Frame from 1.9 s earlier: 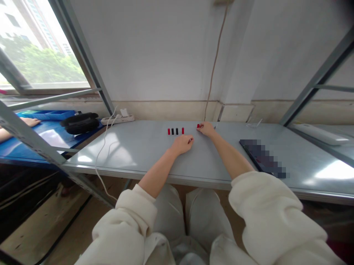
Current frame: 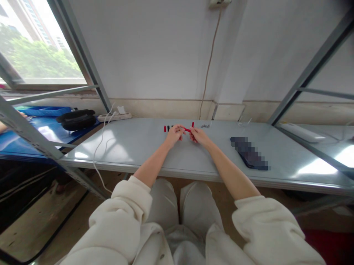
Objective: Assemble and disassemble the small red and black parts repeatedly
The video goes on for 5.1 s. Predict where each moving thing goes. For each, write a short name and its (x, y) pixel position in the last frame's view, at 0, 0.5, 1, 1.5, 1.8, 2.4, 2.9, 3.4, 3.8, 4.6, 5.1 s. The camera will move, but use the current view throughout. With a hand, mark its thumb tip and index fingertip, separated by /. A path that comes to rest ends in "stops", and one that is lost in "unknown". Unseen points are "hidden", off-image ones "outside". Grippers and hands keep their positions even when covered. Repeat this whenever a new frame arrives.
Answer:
small black cylindrical part: (172, 127) (172, 127) (172, 127) (172, 127) (172, 127) (172, 127) (172, 127) (172, 127) (172, 127) (180, 130) (186, 129)
left hand: (184, 129)/(184, 128) (186, 128)/(185, 129) (184, 126)/(184, 128) (185, 130)/(185, 129) (190, 137)/(189, 138) (193, 129)/(191, 128) (194, 130)/(191, 129) (193, 130)/(190, 128) (185, 133)/(182, 126) (178, 129)/(180, 128) (184, 128)/(183, 127)
right hand: (189, 125)/(190, 134) (190, 126)/(191, 134) (187, 132)/(188, 132) (195, 133)/(196, 133) (198, 132)/(198, 132) (196, 130)/(196, 130) (196, 130)/(196, 130) (196, 130)/(196, 130) (196, 131)/(196, 131) (193, 127)/(196, 131) (188, 124)/(190, 133)

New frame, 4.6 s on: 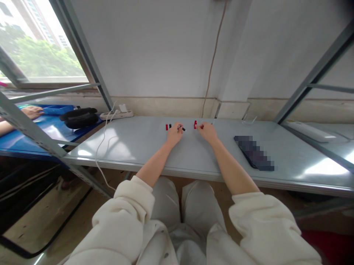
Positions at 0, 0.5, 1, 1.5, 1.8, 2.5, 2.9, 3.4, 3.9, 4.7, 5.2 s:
small black cylindrical part: (183, 129) (189, 127) (190, 127) (190, 128) (188, 128) (183, 126) (184, 123) (186, 126) (186, 128) (193, 131) (194, 127)
left hand: (181, 128)/(183, 126) (187, 127)/(186, 126) (188, 126)/(187, 130) (188, 126)/(186, 132) (186, 125)/(183, 133) (180, 121)/(178, 130) (188, 124)/(183, 129) (189, 130)/(189, 127) (189, 131)/(188, 129) (194, 136)/(193, 135) (196, 130)/(194, 129)
right hand: (196, 126)/(198, 130) (191, 122)/(193, 132) (193, 121)/(196, 134) (192, 121)/(196, 134) (192, 121)/(196, 134) (189, 125)/(193, 130) (187, 132)/(189, 133) (187, 131)/(189, 133) (202, 133)/(201, 133) (199, 131)/(201, 132) (198, 131)/(200, 132)

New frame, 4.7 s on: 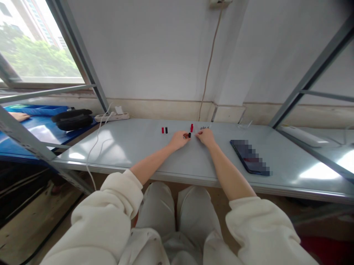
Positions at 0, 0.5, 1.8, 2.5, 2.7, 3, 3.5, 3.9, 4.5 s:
small black cylindrical part: (166, 130) (166, 130) (166, 130) (174, 131) (176, 131) (181, 128) (184, 129) (184, 128) (181, 128)
left hand: (190, 139)/(189, 138) (192, 133)/(190, 133) (173, 132)/(168, 120) (168, 132)/(167, 128) (174, 131)/(176, 128) (178, 128)/(180, 126) (183, 130)/(182, 127) (182, 128)/(181, 129) (179, 124)/(179, 130)
right hand: (196, 135)/(198, 135) (195, 134)/(197, 136) (195, 135)/(196, 136) (190, 136)/(193, 137) (185, 135)/(188, 138) (188, 125)/(187, 134) (189, 124)/(190, 134) (187, 125)/(190, 135) (184, 131)/(185, 129)

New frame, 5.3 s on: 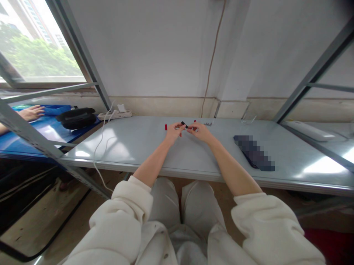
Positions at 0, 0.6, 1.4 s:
small black cylindrical part: (184, 124) (188, 130) (194, 128)
left hand: (186, 125)/(185, 127) (190, 132)/(189, 133) (196, 131)/(195, 131)
right hand: (187, 130)/(187, 130) (203, 132)/(203, 133) (198, 133)/(200, 133)

